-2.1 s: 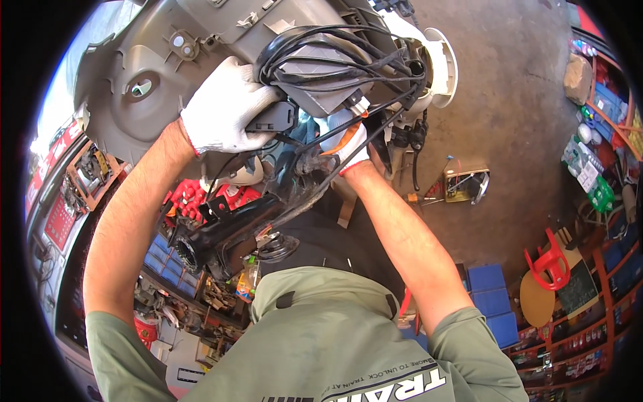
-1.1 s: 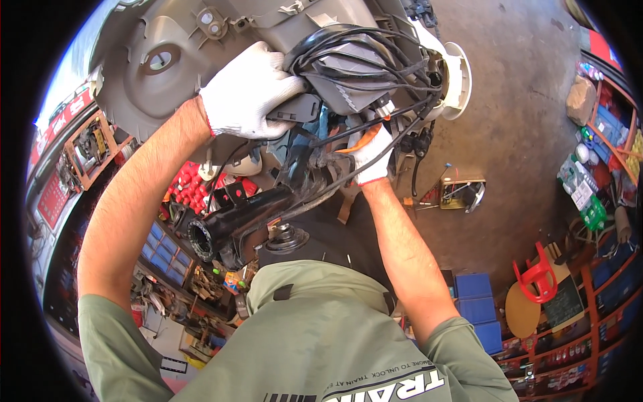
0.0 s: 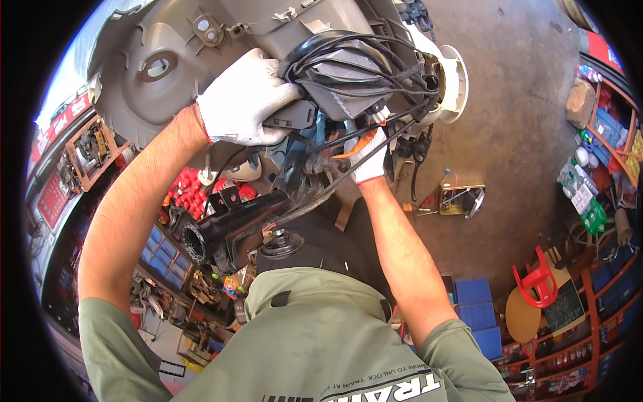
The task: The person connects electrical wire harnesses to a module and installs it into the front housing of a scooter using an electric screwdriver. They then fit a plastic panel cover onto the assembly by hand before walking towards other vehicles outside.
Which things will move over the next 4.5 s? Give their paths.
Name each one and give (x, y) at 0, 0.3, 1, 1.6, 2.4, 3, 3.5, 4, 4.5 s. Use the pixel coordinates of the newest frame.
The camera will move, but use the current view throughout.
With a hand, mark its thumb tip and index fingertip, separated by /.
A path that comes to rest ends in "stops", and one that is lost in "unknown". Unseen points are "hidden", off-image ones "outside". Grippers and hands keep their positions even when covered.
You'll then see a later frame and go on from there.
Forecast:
small black flashlight: (293, 116) (293, 116) (294, 115) (292, 117) (293, 118) (308, 106) (293, 113) stops
left hand: (278, 127)/(287, 95) (278, 130)/(285, 97) (279, 127)/(290, 95) (279, 128)/(289, 96) (282, 130)/(291, 98) (292, 118)/(304, 87) (271, 125)/(287, 92) (280, 124)/(290, 93) (280, 129)/(289, 96)
right hand: (349, 125)/(350, 113) (338, 125)/(336, 116) (331, 118)/(326, 107) (337, 118)/(331, 111) (335, 115)/(328, 110) (363, 113)/(361, 105) (351, 113)/(340, 101) (348, 108)/(336, 94) (340, 114)/(332, 106)

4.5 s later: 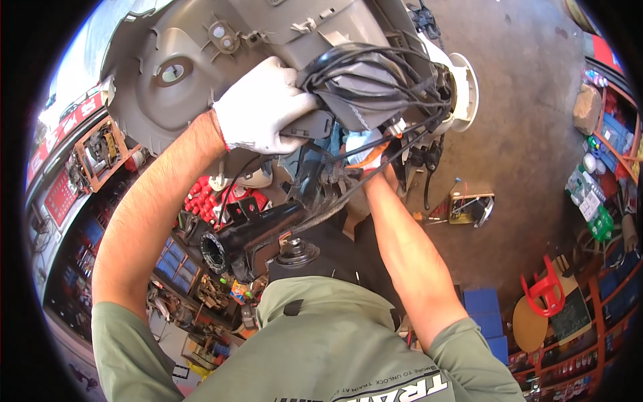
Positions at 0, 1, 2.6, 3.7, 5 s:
right hand: (353, 123)/(346, 115) (365, 124)/(354, 114) (356, 126)/(348, 112) (340, 125)/(334, 112) (349, 116)/(345, 112)

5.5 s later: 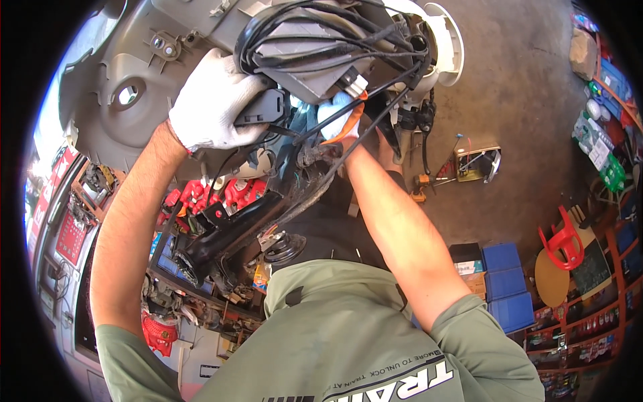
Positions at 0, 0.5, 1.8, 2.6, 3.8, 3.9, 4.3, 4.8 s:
right hand: (328, 91)/(316, 82) (329, 99)/(324, 94) (315, 105)/(313, 99) (316, 102)/(307, 98) (311, 117)/(299, 94) (313, 118)/(300, 96) (320, 97)/(313, 84) (320, 109)/(313, 107)

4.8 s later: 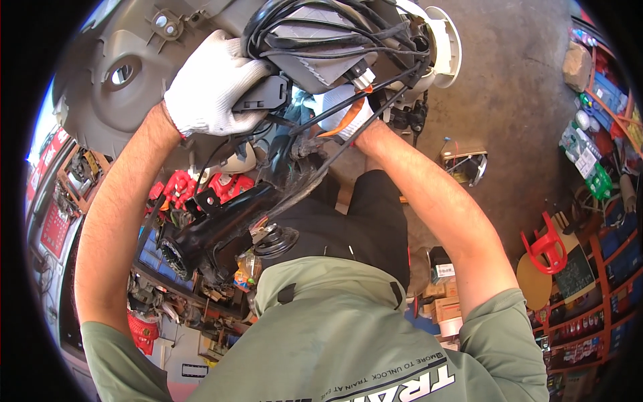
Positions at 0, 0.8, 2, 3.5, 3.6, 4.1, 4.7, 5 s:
small black flashlight: (264, 95) (263, 95) (283, 90) hidden (201, 57) (110, 250) (239, 232) (230, 229)
long thin rod tool with black handle: hidden hidden hidden (430, 209) (431, 211) (438, 203) (382, 231) (346, 245)
left hand: (252, 107)/(265, 70) (251, 107)/(265, 71) (269, 107)/(270, 73) (266, 127)/(272, 81) (204, 95)/(207, 40) (121, 279)/(108, 221) (245, 239)/(234, 229) (236, 237)/(222, 223)
right hand: (313, 102)/(306, 99) (307, 95)/(301, 90) (387, 123)/(386, 116) (521, 231)/(505, 221) (521, 235)/(505, 224) (528, 220)/(513, 208) (427, 231)/(422, 222) (368, 249)/(365, 242)

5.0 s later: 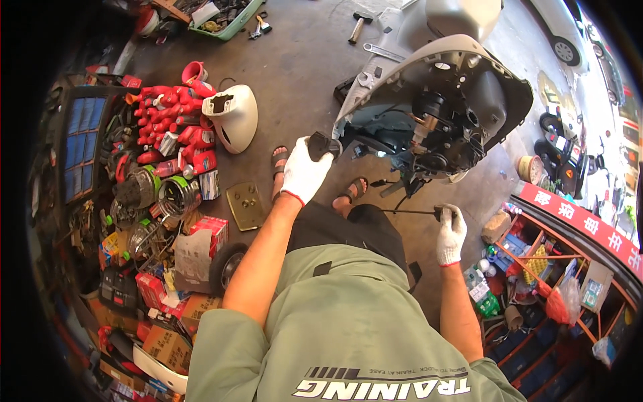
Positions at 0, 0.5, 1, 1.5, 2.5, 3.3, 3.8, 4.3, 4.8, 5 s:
small black flashlight: (323, 147) (267, 132) (265, 122) (277, 118) (327, 126) (366, 135) (359, 136) (348, 128) (358, 117) (358, 118)
long thin rod tool with black handle: (414, 212) (335, 190) (330, 197) (344, 208) (372, 228) (398, 241) (391, 238) (376, 240) (383, 233) (383, 231)
left hand: (330, 155)/(311, 139) (270, 141)/(258, 129) (268, 131)/(259, 120) (279, 126)/(272, 114) (320, 136)/(323, 110) (363, 143)/(367, 120) (355, 144)/(358, 120) (345, 139)/(347, 117) (355, 126)/(359, 104) (354, 128)/(358, 105)
right hand: (445, 208)/(441, 206) (366, 198)/(363, 193) (366, 209)/(363, 205) (374, 223)/(371, 219) (401, 252)/(400, 247) (420, 261)/(418, 257) (415, 261)/(413, 256) (401, 261)/(400, 257) (403, 252)/(403, 248) (404, 249)/(404, 245)

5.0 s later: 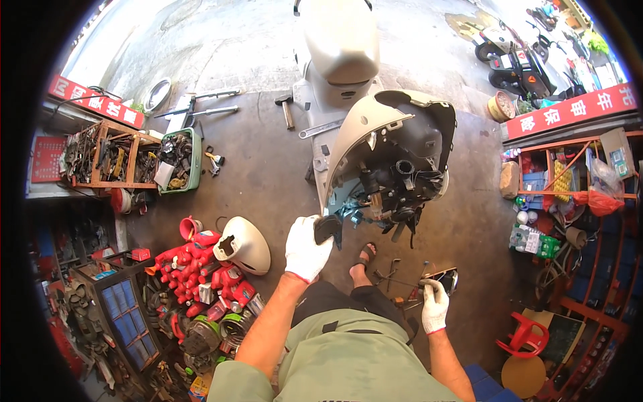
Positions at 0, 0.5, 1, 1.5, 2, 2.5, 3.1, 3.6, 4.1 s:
small black flashlight: (327, 228) (307, 257) (265, 301) (250, 286) (261, 268) (232, 268) (263, 278) (310, 245) (305, 257)
long thin rod tool with black handle: (402, 283) (396, 276) (384, 277) (326, 278) (326, 298) (363, 288) (409, 317) hidden hidden
left hand: (329, 236)/(319, 219) (311, 263)/(301, 254) (273, 304)/(264, 304) (240, 285)/(245, 282) (259, 267)/(264, 267) (232, 268)/(236, 268) (269, 280)/(266, 275) (313, 247)/(306, 244) (309, 260)/(302, 257)
right hand: (426, 286)/(424, 283) (423, 279)/(420, 276) (401, 279)/(398, 274) (384, 266)/(376, 266) (373, 285)/(368, 285) (386, 297)/(388, 294) (402, 332)/(397, 334) (375, 333)/(370, 334) (389, 329)/(381, 332)

